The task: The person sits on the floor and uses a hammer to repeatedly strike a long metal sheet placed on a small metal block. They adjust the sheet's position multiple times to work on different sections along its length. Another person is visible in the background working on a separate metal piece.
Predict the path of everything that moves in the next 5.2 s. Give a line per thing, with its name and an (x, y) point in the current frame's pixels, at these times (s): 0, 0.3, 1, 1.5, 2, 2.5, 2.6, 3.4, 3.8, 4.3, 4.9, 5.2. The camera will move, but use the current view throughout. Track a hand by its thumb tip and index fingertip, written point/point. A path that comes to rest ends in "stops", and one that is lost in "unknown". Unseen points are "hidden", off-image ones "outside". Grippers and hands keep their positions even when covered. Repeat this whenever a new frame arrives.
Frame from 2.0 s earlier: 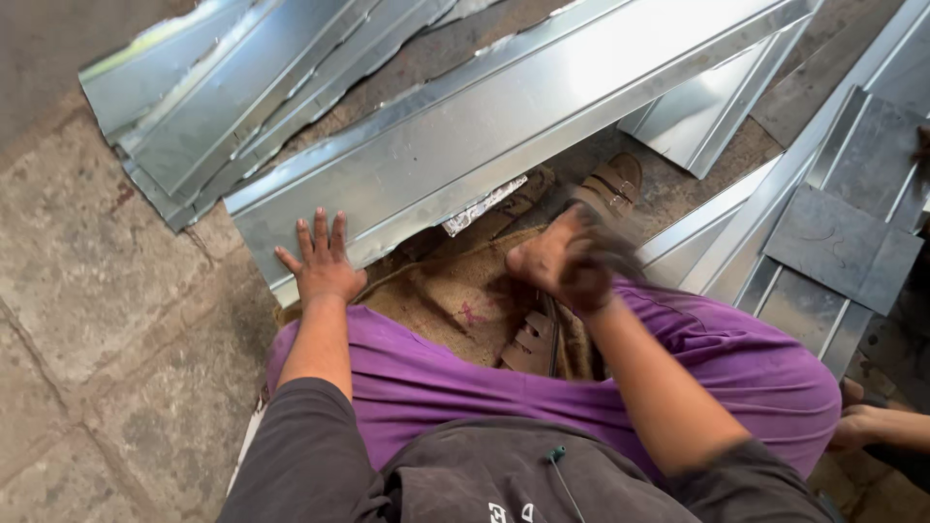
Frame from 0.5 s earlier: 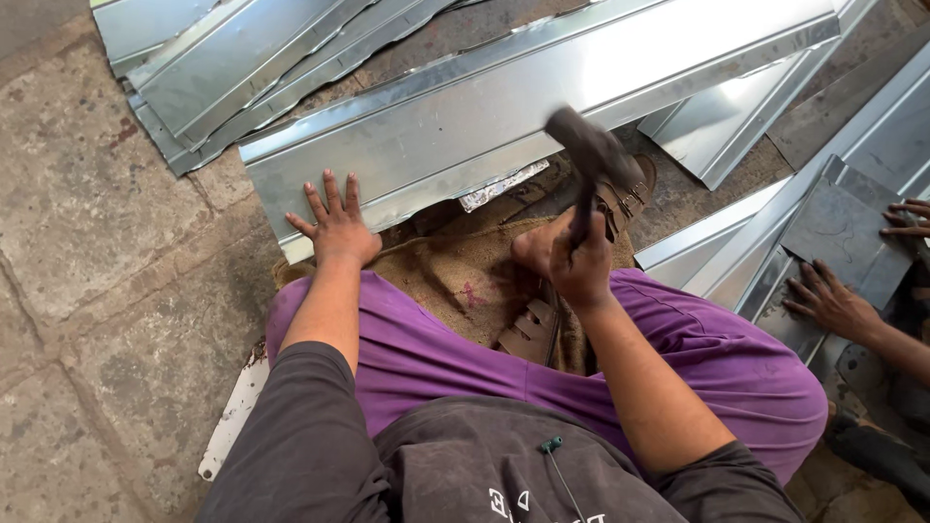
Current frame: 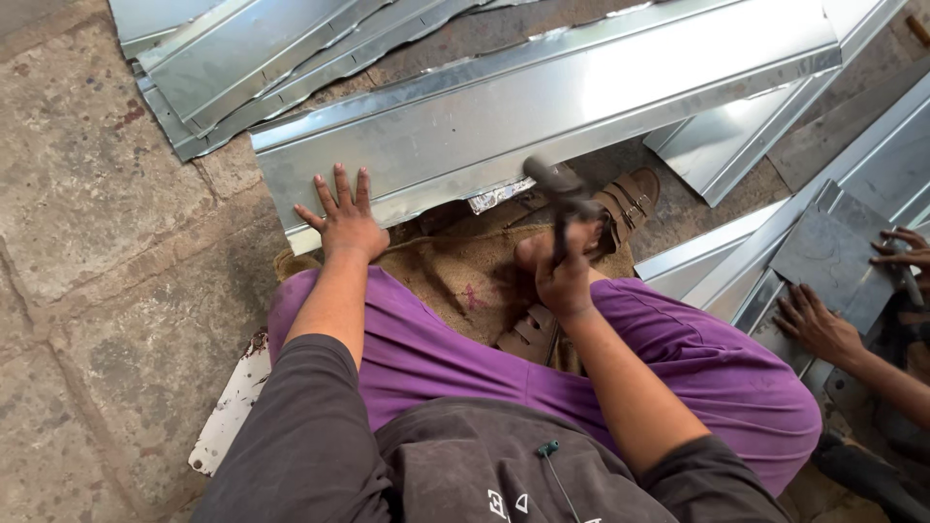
metal hammer: (562, 215) (532, 198) (539, 218) (611, 199) (593, 192) (583, 194) (568, 194) (551, 198) (722, 175) (532, 182) (550, 187) (878, 211)
long metal sheet with crimped edges: (538, 109) (538, 106) (517, 126) (504, 140) (480, 132) (468, 131) (462, 140) (453, 140) (449, 143) (446, 142) (448, 145) (459, 142)
left hand: (373, 232)/(361, 169) (372, 231)/(358, 169) (362, 226)/(352, 170) (351, 231)/(342, 177) (327, 246)/(302, 181) (388, 199)/(427, 168) (382, 208)/(420, 179) (378, 211)/(414, 174) (410, 222)/(415, 177) (410, 223)/(413, 177) (393, 221)/(414, 181) (398, 218)/(417, 178)
right hand: (546, 247)/(554, 237) (538, 249)/(539, 241) (550, 264)/(563, 255) (609, 247)/(620, 228) (595, 240)/(598, 233) (589, 247)/(597, 236) (574, 244)/(585, 235) (556, 240)/(571, 229) (694, 197)/(676, 188) (551, 225)/(554, 230) (563, 231)/(567, 239) (695, 197)/(693, 185)

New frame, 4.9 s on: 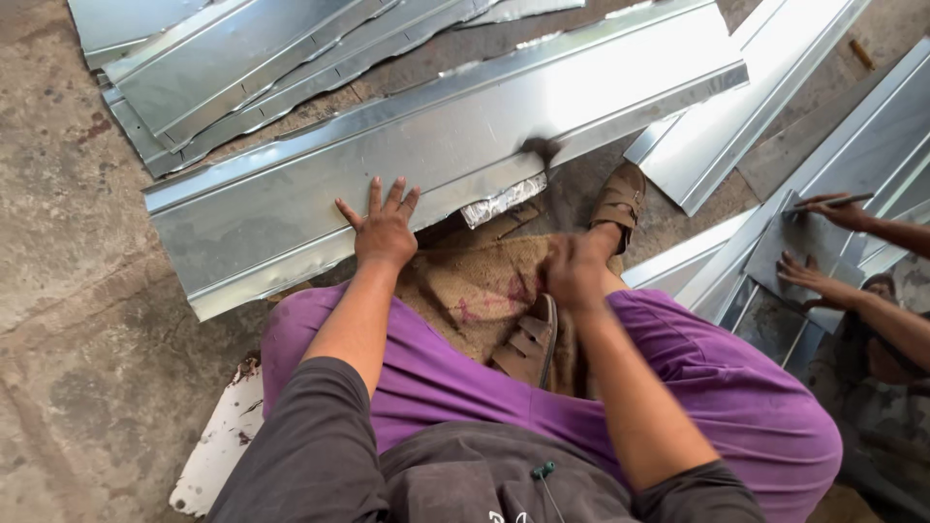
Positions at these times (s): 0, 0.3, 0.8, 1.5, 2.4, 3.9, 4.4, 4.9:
metal hammer: (554, 196) (888, 226) (741, 128) (802, 245) (570, 174) (543, 211) (532, 210) (537, 202)
long metal sheet with crimped edges: (450, 153) (462, 150) (455, 147) (472, 143) (461, 146) (441, 152) (454, 145) (451, 140)
left hand: (394, 229)/(416, 188) (399, 225)/(419, 186) (397, 227)/(416, 183) (395, 226)/(413, 181) (387, 228)/(401, 181) (382, 229)/(387, 179) (422, 231)/(408, 196) (420, 208)/(433, 225)
right hand: (567, 240)/(570, 248) (706, 209)/(703, 197) (662, 203)/(650, 206) (675, 219)/(662, 214) (571, 227)/(576, 228) (552, 247)/(561, 238) (538, 246)/(551, 242) (545, 240)/(553, 240)

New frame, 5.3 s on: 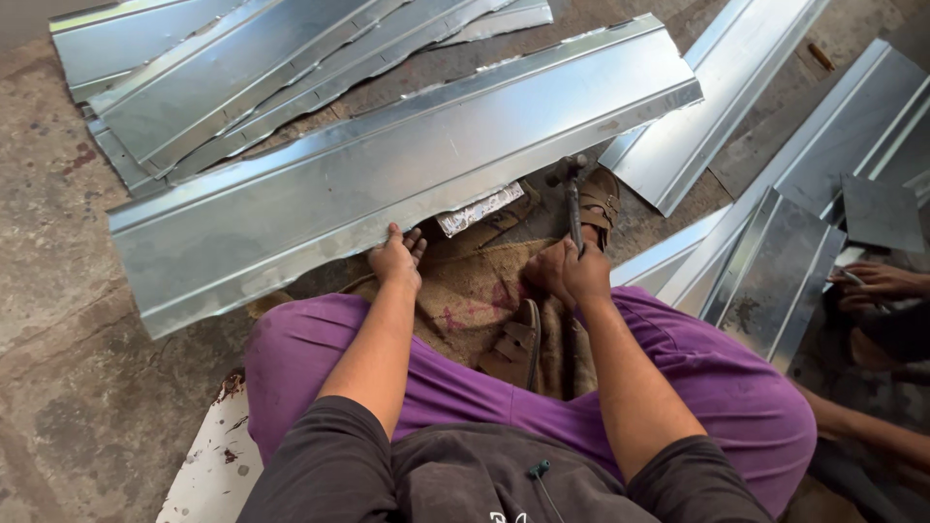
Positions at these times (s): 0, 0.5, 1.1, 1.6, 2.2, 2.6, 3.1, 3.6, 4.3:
metal hammer: (574, 208) (559, 213) (589, 221) (538, 265) (537, 269) (547, 267) (649, 153) (581, 147) (584, 169)
long metal sheet with crimped edges: (414, 170) (386, 177) (368, 177) (370, 176) (373, 175) (411, 163) (406, 177) (314, 193) (337, 194)
left hand: (394, 224)/(398, 227) (319, 238)/(328, 239) (295, 243)/(310, 246) (382, 192)/(382, 154) (360, 176)/(384, 159) (393, 217)/(420, 190) (404, 226)/(435, 199) (404, 223)/(429, 199) (459, 186)/(482, 151)
right hand: (568, 241)/(575, 249) (570, 242)/(581, 249) (578, 240)/(577, 254) (529, 279)/(535, 290) (523, 278)/(530, 292) (539, 272)/(543, 287) (623, 201)/(636, 204) (591, 202)/(600, 184) (584, 219)/(600, 205)

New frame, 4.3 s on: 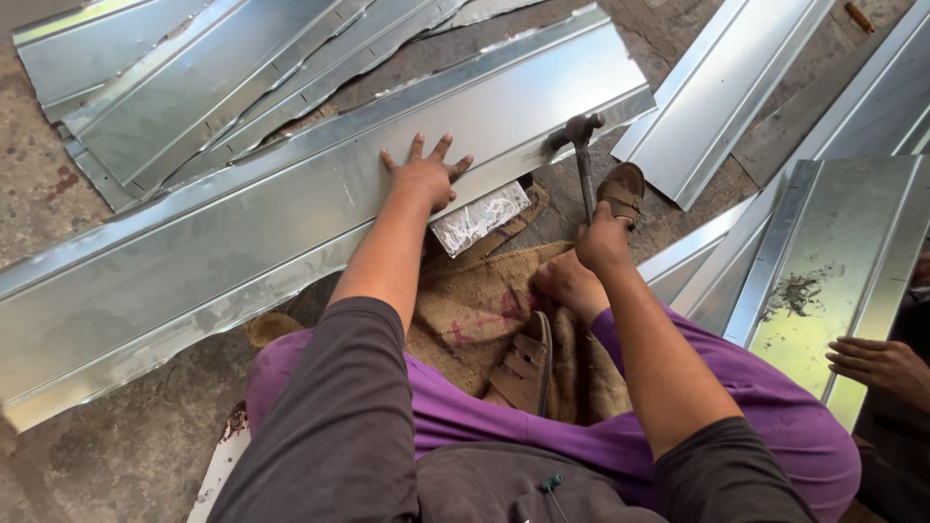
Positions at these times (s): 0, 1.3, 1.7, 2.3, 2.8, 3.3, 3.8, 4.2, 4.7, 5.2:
metal hammer: (584, 171) (789, 335) (781, 194) (629, 264) (790, 248) (649, 182) (561, 185) (532, 190) (520, 242) (516, 219)
long metal sheet with crimped edges: (320, 211) (339, 212) (344, 204) (348, 205) (345, 209) (362, 198) (355, 204) (339, 216) (330, 211) (324, 223)
left hand: (450, 196)/(473, 157) (430, 200)/(480, 159) (426, 198)/(479, 159) (423, 197)/(480, 158) (420, 196)/(477, 156) (414, 192)/(474, 157) (412, 186)/(471, 155) (418, 196)/(474, 156) stops
right hand: (585, 225)/(601, 209) (623, 247)/(625, 246) (629, 238)/(631, 244) (560, 259)/(562, 264) (623, 237)/(630, 242) (594, 237)/(604, 234) (560, 248)/(565, 242) (545, 257)/(553, 242) (528, 280)/(536, 269) (534, 271)/(543, 256)

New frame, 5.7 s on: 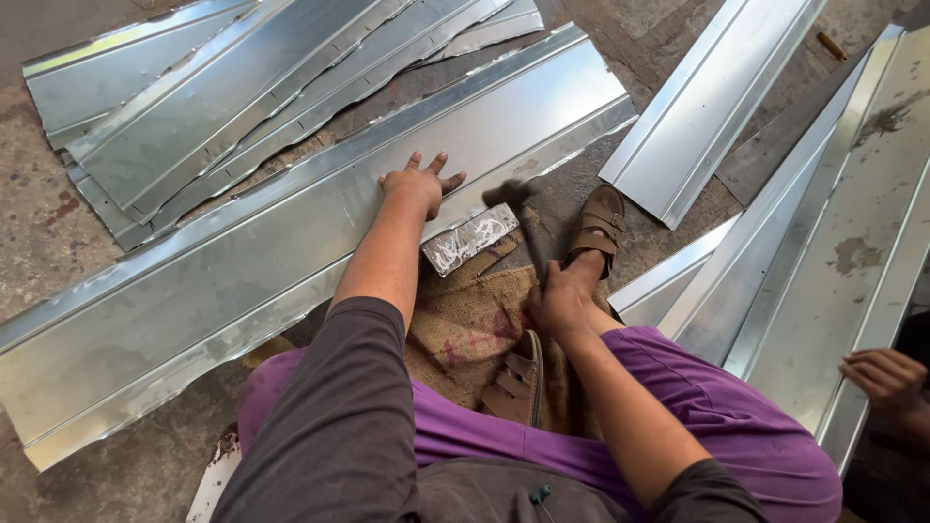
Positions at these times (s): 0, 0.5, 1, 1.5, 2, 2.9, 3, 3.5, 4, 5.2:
metal hammer: (530, 237) (539, 308) (519, 314) (494, 327) stops
long metal sheet with crimped edges: (327, 240) (380, 207) (373, 198) (385, 194) (274, 234) (103, 4) (212, 8) (308, 60) stops
long metal sheet with straight edges: (715, 99) (715, 99) (715, 99) (715, 99) (715, 99) (715, 99) (715, 99) (715, 99) (715, 99) (761, 9)
left hand: (413, 211)/(468, 175) (436, 225)/(439, 188) (367, 295)/(370, 246) (346, 280)/(371, 242) (281, 214)/(278, 209) (223, 8)/outside (279, 47)/(271, 17) (429, 227)/(410, 204) (433, 215)/(408, 191) (439, 220)/(414, 192)
right hand: (536, 279)/(545, 268) (530, 313)/(528, 326) (523, 333)/(543, 332) (526, 333)/(539, 333) (526, 334)/(538, 328) (531, 335)/(542, 325) (530, 332)/(540, 324) (559, 288)/(563, 279) (644, 223)/(640, 225) (706, 169)/(700, 167)

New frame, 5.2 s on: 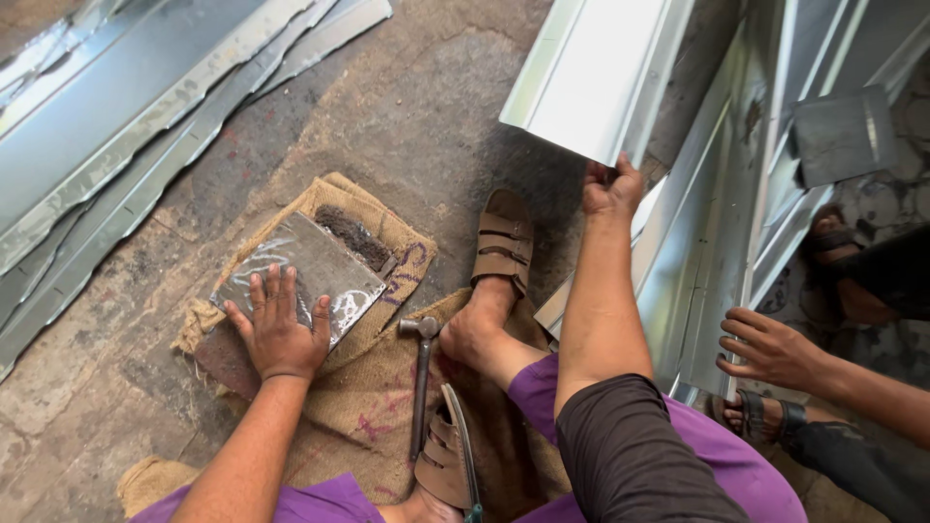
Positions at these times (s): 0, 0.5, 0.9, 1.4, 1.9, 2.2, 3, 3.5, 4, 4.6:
metal hammer: (421, 381) (421, 381) (421, 381) (421, 381) (421, 381) (421, 381) (442, 370) (450, 357) (471, 311) (444, 319)
long metal sheet with straight edges: (610, 51) (542, 246) (385, 465) (325, 306) (249, 324) (220, 356) (282, 352) (250, 383) (200, 425) (172, 416)
left hand: (325, 298)/(289, 269) (332, 310)/(305, 284) (286, 337)/(303, 336) (169, 357)/(186, 367) (202, 353)/(197, 367) (200, 356)/(203, 371) (202, 378)/(201, 380) (202, 370)/(208, 381) (219, 359)/(213, 376) (228, 357)/(202, 372)
right hand: (625, 152)/(619, 149) (480, 246)/(473, 241) (328, 392)/(333, 381) (423, 422)/(418, 407) (443, 401)/(452, 387) (438, 399)/(444, 386) (434, 389)/(442, 376) (456, 356)/(453, 360) (470, 322)/(473, 309) (462, 341)/(463, 304)

